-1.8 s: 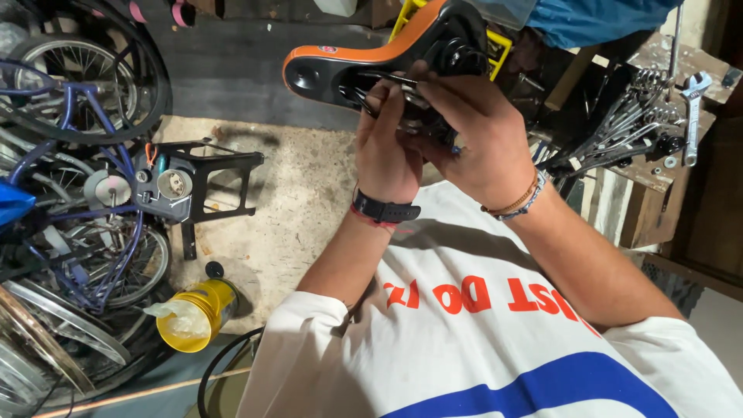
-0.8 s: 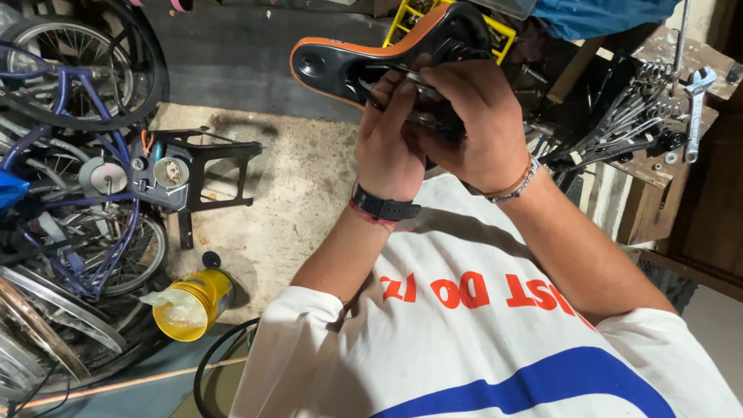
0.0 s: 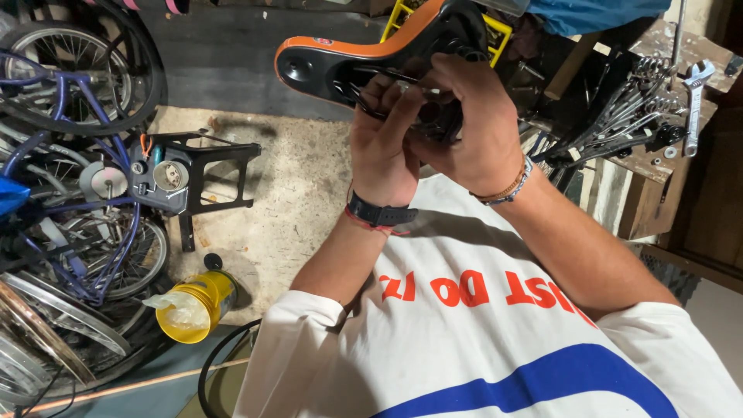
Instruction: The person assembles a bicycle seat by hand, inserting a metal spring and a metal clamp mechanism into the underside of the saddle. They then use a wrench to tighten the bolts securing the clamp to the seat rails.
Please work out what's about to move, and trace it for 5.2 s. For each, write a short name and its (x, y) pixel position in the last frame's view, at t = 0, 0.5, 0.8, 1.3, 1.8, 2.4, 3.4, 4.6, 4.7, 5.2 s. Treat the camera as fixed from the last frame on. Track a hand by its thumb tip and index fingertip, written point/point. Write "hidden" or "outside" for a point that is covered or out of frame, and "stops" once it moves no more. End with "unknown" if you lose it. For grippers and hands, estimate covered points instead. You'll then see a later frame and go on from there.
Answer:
orange and black bicycle saddle: (395, 63) (398, 54) (401, 56) (390, 66) (391, 71) (409, 80) (444, 70) (620, 211) (632, 230) (686, 235)
silver metal seat clamp: (425, 107) (420, 97) (420, 98) (422, 100) (428, 90) (454, 102) (447, 120) (641, 230) (653, 253) (700, 260)
left hand: (416, 94)/(400, 96) (418, 121)/(402, 85) (401, 101)/(401, 79) (459, 152)/(408, 80) (476, 185)/(443, 96) (484, 179)/(449, 82) (443, 65)/(444, 86) (512, 164)/(512, 143) (509, 159)/(511, 144) (640, 271)/(634, 241)
right hand: (414, 126)/(434, 66) (413, 123)/(428, 82) (407, 119)/(417, 84) (405, 131)/(434, 82) (412, 110)/(440, 79) (430, 138)/(501, 86) (421, 138)/(437, 101) (620, 231)/(684, 249) (632, 247)/(694, 271) (676, 250)/(737, 279)

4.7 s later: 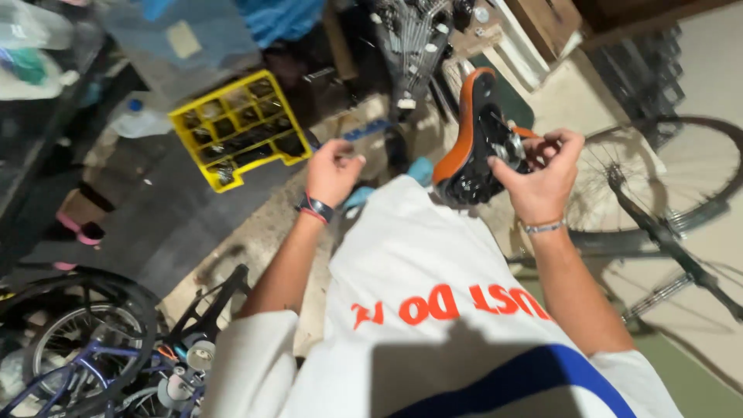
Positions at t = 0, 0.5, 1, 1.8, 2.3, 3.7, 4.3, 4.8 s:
orange and black bicycle saddle: (478, 145) (519, 110) (436, 101) (295, 208) (272, 246) (262, 236) (282, 207) (290, 208)
silver metal seat clamp: (509, 149) (547, 119) (461, 125) (293, 227) (284, 267) (279, 257) (299, 245) (314, 240)
silver bolt with nut: hidden hidden hidden hidden hidden (299, 242) (316, 225) (326, 226)
left hand: (361, 160)/(352, 147) (510, 175)/(493, 144) (453, 105)/(447, 99) (275, 219)/(281, 210) (271, 264)/(268, 266) (268, 244)/(275, 239) (283, 234)/(302, 217) (292, 228)/(310, 222)
right hand: (491, 157)/(548, 136) (524, 127)/(587, 107) (450, 134)/(477, 104) (346, 110)/(341, 89) (311, 70)/(333, 43) (317, 234)/(312, 244) (332, 210)/(330, 228) (338, 218)/(318, 214)

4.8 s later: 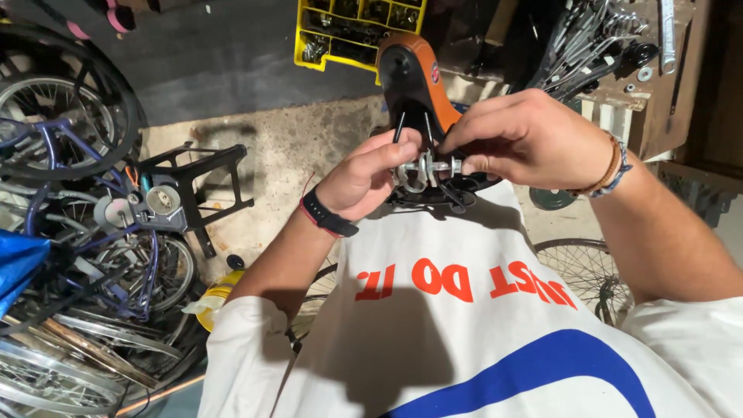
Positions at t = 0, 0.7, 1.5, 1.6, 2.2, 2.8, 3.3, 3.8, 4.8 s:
orange and black bicycle saddle: (420, 128) (411, 135) (412, 128) (408, 120) (418, 102) (412, 118) (382, 134) (498, 116) outside
silver metal seat clamp: (418, 172) (435, 158) (445, 152) (448, 144) (451, 122) (454, 124) (420, 133) (541, 135) outside
silver bolt with nut: (443, 167) (436, 152) (441, 148) (443, 142) (443, 122) hidden hidden hidden hidden
left hand: (410, 147)/(424, 154) (423, 178)/(437, 140) (433, 157)/(439, 126) (441, 152)/(441, 121) (432, 86)/(444, 108) (456, 109)/(435, 109) (455, 170)/(418, 129) (553, 252)/(558, 239) (569, 107)/(586, 97)
right hand: (461, 167)/(444, 151) (467, 149)/(463, 134) (462, 146)/(459, 127) (466, 141)/(462, 125) (436, 138)/(458, 106) (446, 136)/(471, 101) (425, 144)/(444, 106) (543, 145)/(571, 125) outside

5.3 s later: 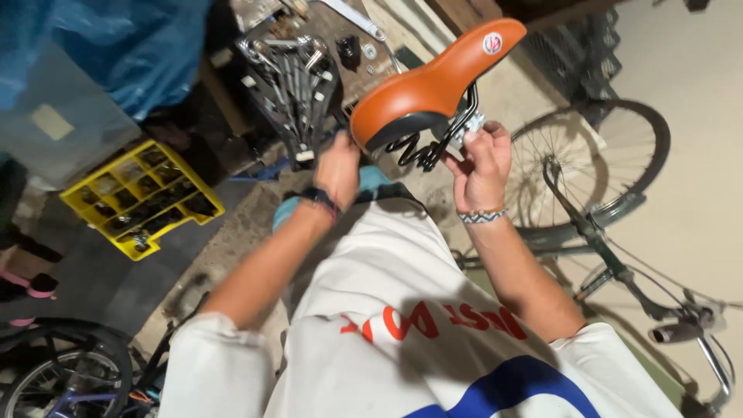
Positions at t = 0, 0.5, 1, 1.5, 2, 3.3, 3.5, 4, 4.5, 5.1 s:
orange and black bicycle saddle: (430, 93) (328, 89) (282, 197) (283, 259) (266, 304) (273, 342) (275, 342) (265, 347) (266, 342) (277, 343)
silver metal seat clamp: (470, 127) (394, 122) (345, 167) (321, 210) (279, 250) (259, 301) (254, 296) (250, 299) (247, 301) (235, 337)
silver bolt with nut: hidden hidden hidden hidden hidden (252, 306) (252, 305) (248, 314) (241, 320) (231, 345)
small black clamp plate: hidden hidden hidden (315, 224) (268, 265) (239, 318) (244, 312) (243, 318) (242, 321) (238, 352)
left hand: (356, 158)/(358, 148) (374, 178)/(382, 175) (321, 173)/(352, 174) (305, 226)/(326, 207) (264, 273)/(274, 256) (239, 322)/(246, 305) (245, 322)/(242, 287) (237, 334)/(250, 285) (236, 341)/(244, 286) (245, 371)/(233, 328)
right hand: (470, 135)/(485, 127) (387, 137)/(412, 114) (340, 184)/(368, 148) (326, 212)/(332, 172) (287, 245)/(273, 212) (268, 283)/(248, 249) (267, 284)/(247, 249) (259, 269)/(245, 245) (237, 282)/(228, 255) outside/(260, 415)

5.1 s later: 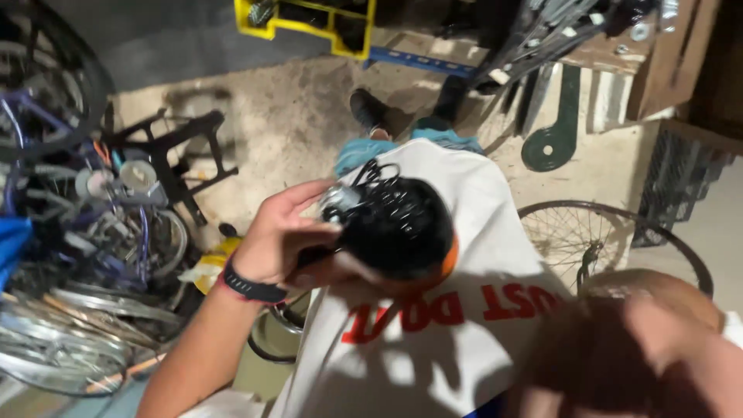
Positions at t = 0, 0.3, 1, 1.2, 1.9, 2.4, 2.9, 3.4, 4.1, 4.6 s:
orange and black bicycle saddle: (377, 235) (371, 234) (325, 261) (324, 259) (320, 260) (319, 265) (315, 275) (315, 279) stops
silver metal seat clamp: (341, 199) (330, 197) (289, 203) (287, 204) (319, 187) (316, 193) (309, 203) (309, 205) (319, 203) (316, 208)
silver bolt with nut: (347, 205) (332, 212) hidden hidden hidden hidden hidden hidden hidden hidden
left hand: (336, 238)/(337, 187) (331, 229)/(335, 179) (326, 222)/(321, 187) (328, 220)/(329, 170) (326, 224)/(327, 171) (320, 232)/(323, 172) (304, 241)/(321, 183) (309, 243)/(323, 188) (316, 245)/(327, 181) (315, 246)/(331, 191)
right hand: (509, 354)/(524, 337) (423, 343)/(428, 332) (285, 242)/(286, 233) (272, 257)/(278, 243) (297, 249)/(281, 232) (309, 253)/(295, 237) (308, 259)/(297, 243) (300, 261)/(297, 246) (303, 265)/(293, 251) (311, 268)/(299, 251)

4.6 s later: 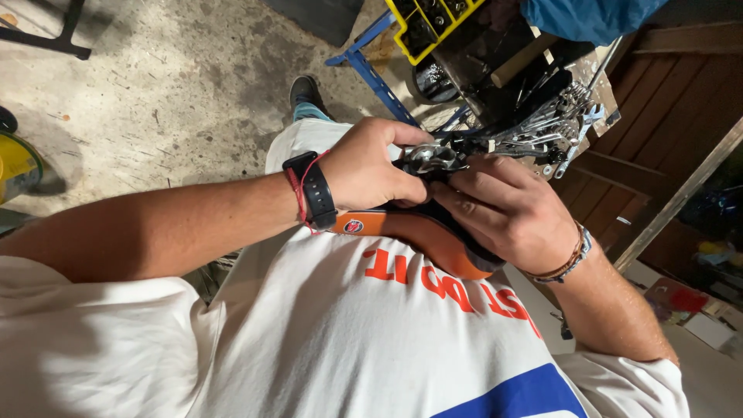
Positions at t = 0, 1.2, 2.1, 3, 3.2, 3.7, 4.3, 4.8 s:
orange and black bicycle saddle: (406, 224) (429, 223) (464, 191) (475, 190) (474, 192) (472, 197) (425, 220) (421, 218)
silver metal seat clamp: (427, 157) (412, 162) (441, 181) (453, 201) (452, 202) (453, 200) (438, 164) (440, 153)
silver bolt with nut: hidden hidden (434, 182) (448, 202) (448, 202) (449, 200) hidden hidden
left hand: (420, 191)/(438, 150) (395, 196)/(422, 145) (431, 214)/(450, 153) (430, 232)/(459, 167) (429, 230)/(459, 173) (431, 230)/(457, 169) (427, 193)/(447, 147) (427, 181)/(443, 139)
right hand: (451, 207)/(435, 187) (461, 221)/(459, 201) (467, 238)/(460, 223) (439, 256)/(456, 244) (437, 260)/(459, 244) (449, 260)/(458, 243) (450, 214)/(453, 196) (451, 196)/(450, 179)

